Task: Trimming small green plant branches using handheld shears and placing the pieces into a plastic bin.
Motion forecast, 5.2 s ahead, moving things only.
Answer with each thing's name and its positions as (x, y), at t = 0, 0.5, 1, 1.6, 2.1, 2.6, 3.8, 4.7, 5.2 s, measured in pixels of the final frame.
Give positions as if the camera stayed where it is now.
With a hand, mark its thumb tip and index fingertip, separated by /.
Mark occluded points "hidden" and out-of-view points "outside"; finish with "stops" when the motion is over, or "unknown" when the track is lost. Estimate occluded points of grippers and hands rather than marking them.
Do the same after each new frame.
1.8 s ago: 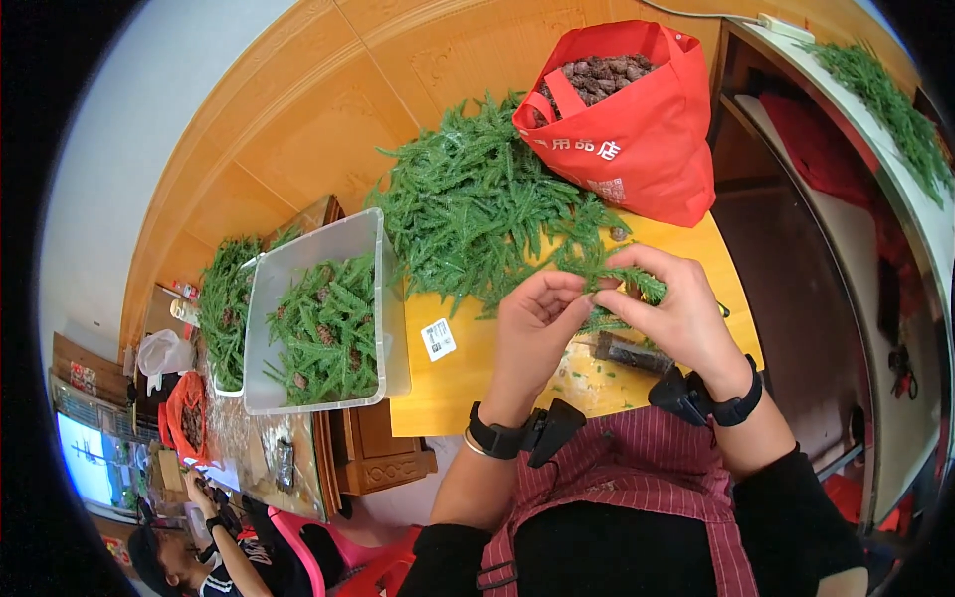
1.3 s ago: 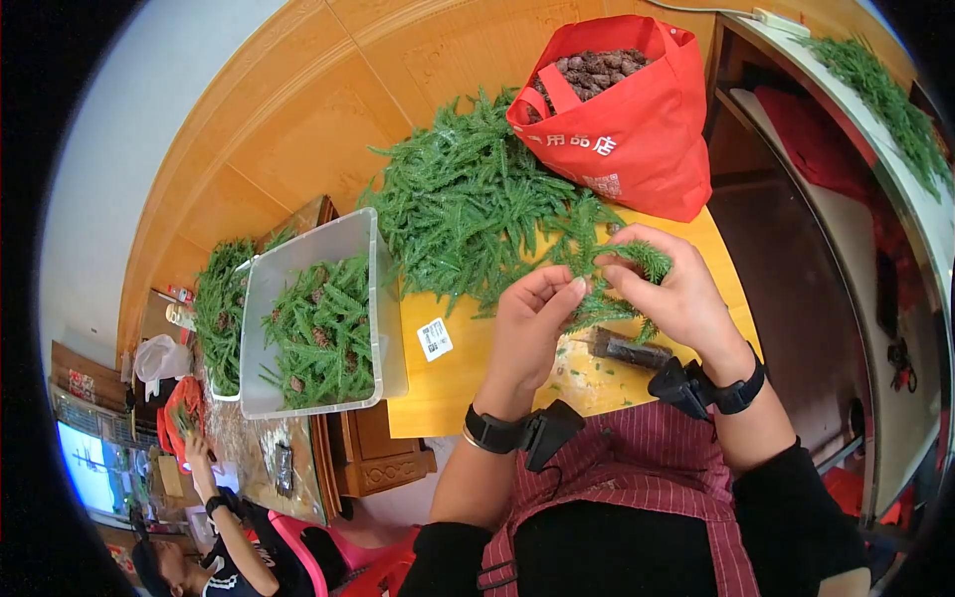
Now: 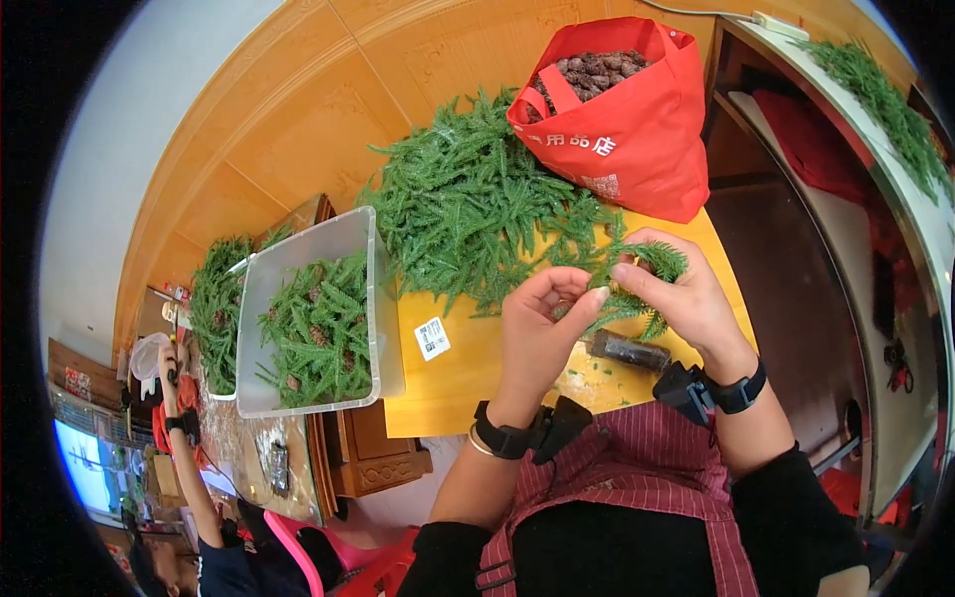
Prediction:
green artificial pine branch: (627, 281) (595, 295) (588, 303) (587, 299) (586, 304) (585, 309) (577, 337) (599, 342) (612, 332)
left hand: (594, 294)/(588, 278) (564, 269)/(555, 261) (552, 261)/(545, 261) (551, 266)/(539, 252) (547, 271)/(533, 256) (543, 272)/(541, 263) (558, 336)/(556, 318) (597, 364)/(585, 314) (600, 349)/(583, 303)
right hand: (617, 273)/(618, 260) (614, 316)/(615, 302) (612, 355)/(599, 344) (613, 360)/(605, 351) (613, 360)/(610, 353) (616, 365)/(612, 349) (597, 345)/(580, 324) (600, 360)/(585, 330) (608, 330)/(603, 304)

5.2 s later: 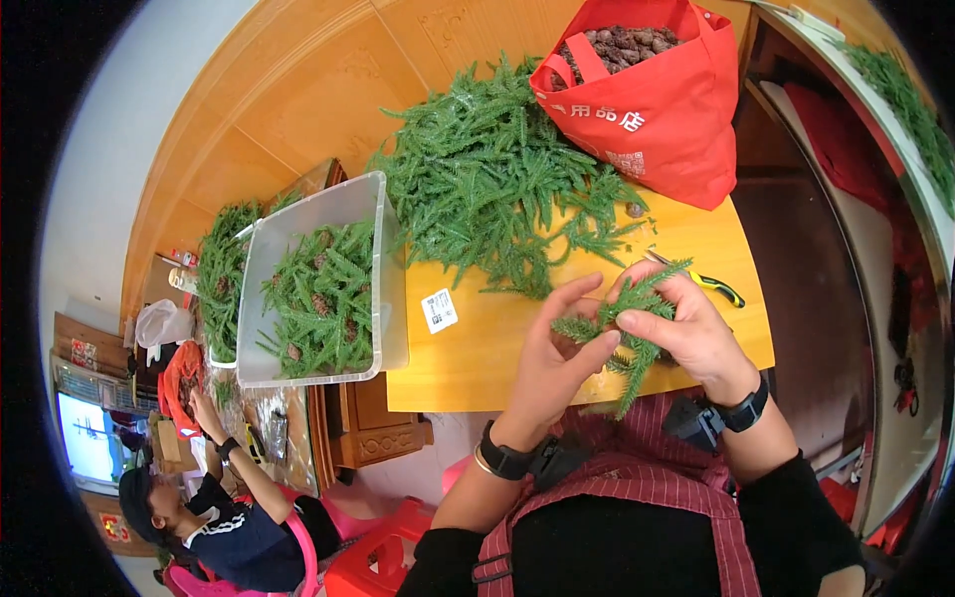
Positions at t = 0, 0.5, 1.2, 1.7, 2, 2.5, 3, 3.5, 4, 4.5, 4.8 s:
green artificial pine branch: (627, 321) (627, 325) (625, 323) (629, 323) (624, 322) (632, 333) (631, 336) (620, 323) (621, 319) (614, 342) (618, 339)
left hand: (614, 338)/(598, 286) (600, 333)/(606, 306) (601, 331)/(600, 312) (601, 319)/(600, 312) (600, 319)/(594, 314) (605, 342)/(605, 321) (605, 352)/(608, 330) (596, 326)/(593, 314) (590, 318)/(590, 308) (592, 309)/(591, 300) (590, 321)/(589, 310)
right hand: (624, 318)/(620, 289) (633, 330)/(624, 303) (626, 326)/(618, 291) (619, 328)/(622, 297) (619, 328)/(621, 290) (619, 338)/(622, 308) (619, 349)/(623, 315) (618, 337)/(618, 301) (616, 335)/(608, 291) (628, 326)/(613, 314) (632, 322)/(618, 311)

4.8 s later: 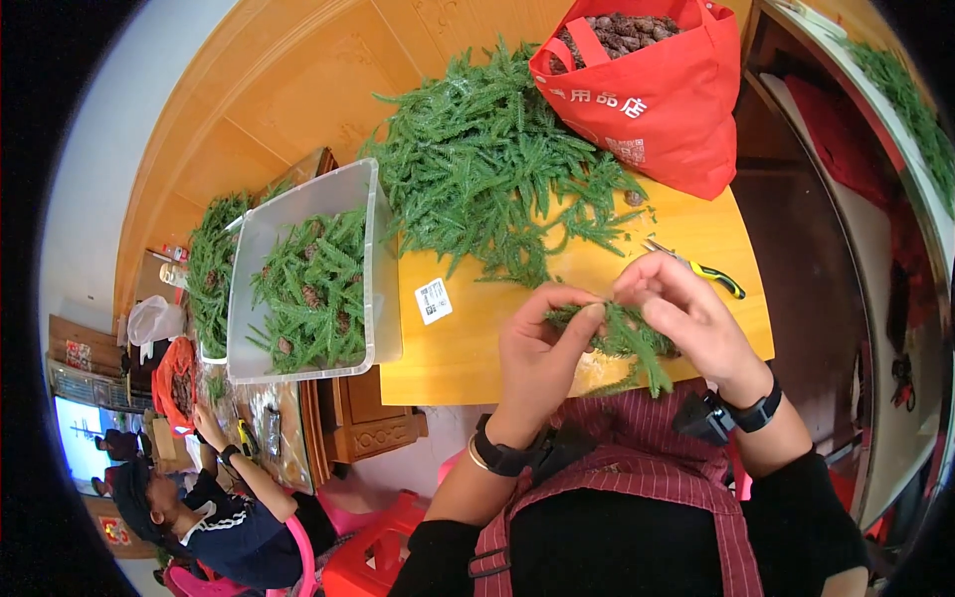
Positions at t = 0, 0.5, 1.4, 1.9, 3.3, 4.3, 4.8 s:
green artificial pine branch: (624, 330) (616, 337) (613, 337) (601, 326) (612, 317) (618, 345) (620, 351)
left hand: (594, 311)/(593, 300) (601, 321)/(598, 307) (594, 317)/(592, 301) (593, 309)/(591, 298) (589, 321)/(590, 312) (603, 341)/(597, 331) (606, 344)/(604, 335)
right hand: (639, 313)/(624, 301) (618, 334)/(630, 323) (616, 338)/(643, 323) (621, 305)/(637, 298) (625, 322)/(621, 300) (628, 353)/(614, 337) (628, 362)/(625, 343)

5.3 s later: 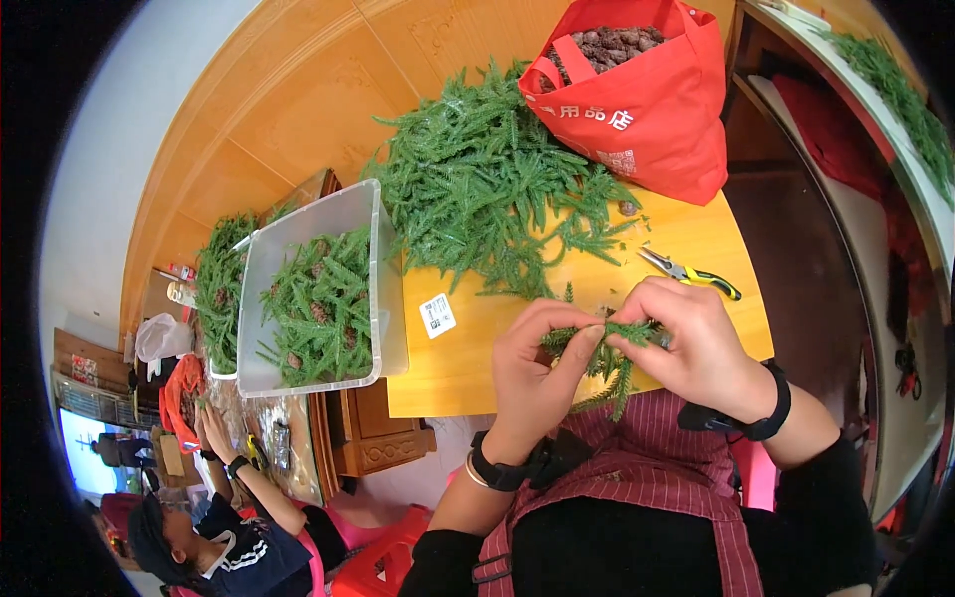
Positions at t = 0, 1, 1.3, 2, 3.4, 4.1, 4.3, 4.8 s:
green artificial pine branch: (606, 343) (612, 321) (601, 312) (589, 286) (611, 276) (603, 282) (591, 284) (569, 284)
left hand: (594, 331)/(589, 324) (597, 345)/(602, 335) (597, 375)/(616, 368) (594, 373)/(602, 351) (599, 309)/(600, 288) (615, 312)/(605, 300) (605, 313)/(590, 285) (586, 306)/(570, 290)
right hand: (620, 343)/(631, 326) (640, 344)/(638, 304) (659, 345)/(634, 307) (639, 327)/(644, 313) (643, 340)/(651, 334) (641, 350)/(641, 335) (655, 339)/(655, 317) (702, 299)/(708, 269)

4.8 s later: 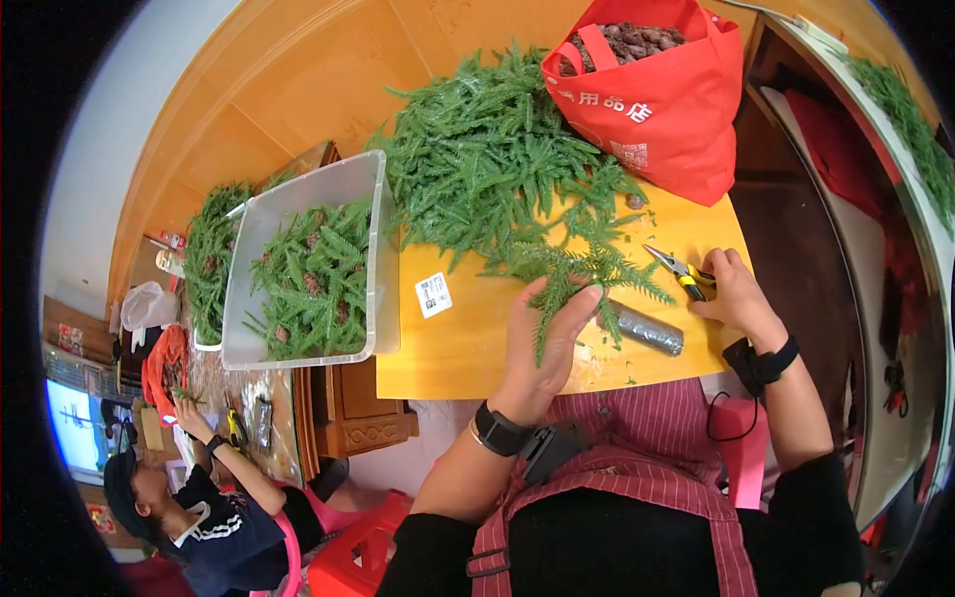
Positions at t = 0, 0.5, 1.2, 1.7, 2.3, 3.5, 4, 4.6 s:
green artificial pine branch: (579, 269) (572, 260) (571, 252) (582, 264) (586, 259) (588, 264) (576, 255) (579, 247)
yellow and black pliers: (689, 276) (673, 329) (649, 336) (645, 325) (647, 321) (649, 322) (654, 328) (662, 332)
left hand: (595, 293)/(580, 275) (578, 280)/(554, 261) (573, 285)/(556, 257) (579, 290)/(559, 255) (578, 283)/(567, 260) (577, 291)/(565, 266) (581, 287)/(572, 276) (584, 285)/(577, 276)
right hand: (703, 299)/(711, 270) (703, 345)/(684, 352) (675, 369)/(653, 374) (675, 356)/(647, 363) (671, 357)/(654, 375) (668, 364)/(662, 376) (673, 373)/(686, 379) (684, 368)/(669, 383)

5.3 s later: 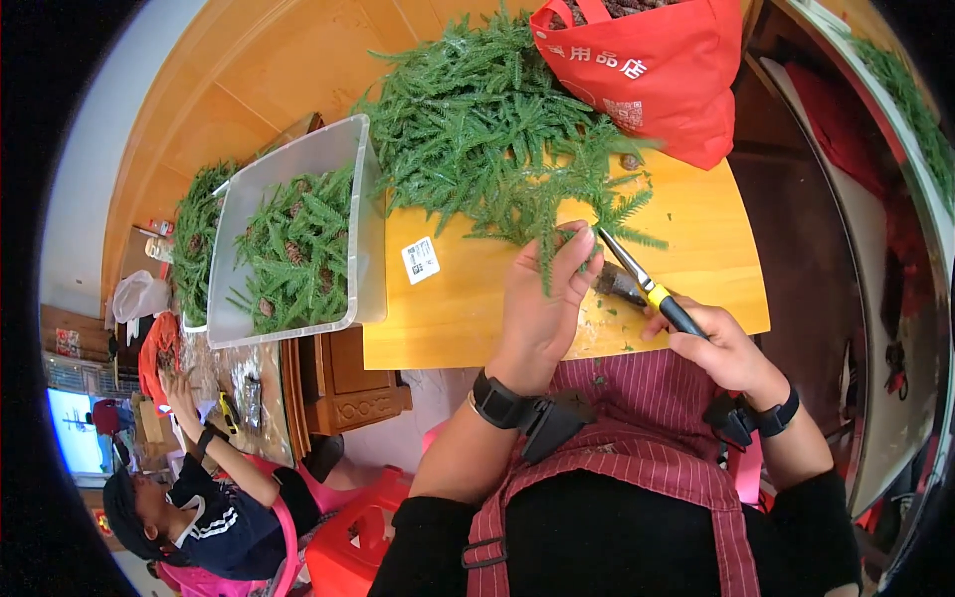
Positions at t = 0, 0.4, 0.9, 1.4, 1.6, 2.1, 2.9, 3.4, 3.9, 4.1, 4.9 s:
green artificial pine branch: (571, 200) (575, 195) (575, 195) (571, 194) (572, 193) (568, 193) (565, 192) (563, 195) (562, 195) (561, 192) (553, 211)
yellow and black pliers: (657, 297) (657, 295) (658, 299) (656, 297) (656, 300) (652, 299) (649, 299) (646, 297) (644, 302) (648, 299) (658, 331)
left hand: (582, 234)/(579, 222) (589, 235)/(583, 223) (589, 233)/(581, 220) (583, 233)/(585, 224) (582, 233)/(587, 226) (577, 232)/(585, 227) (578, 233)/(580, 226) (574, 233)/(577, 227) (560, 230)/(574, 226) (533, 237)/(574, 227) (555, 250)/(543, 236)
right hand: (673, 344)/(658, 340) (672, 336)/(658, 343) (674, 336)/(661, 348) (672, 334)/(673, 359) (677, 331)/(662, 353) (666, 341)/(653, 344) (667, 341)/(647, 340) (664, 335)/(653, 336) (669, 336)/(644, 353) (679, 327)/(662, 363) (676, 377)/(670, 382)

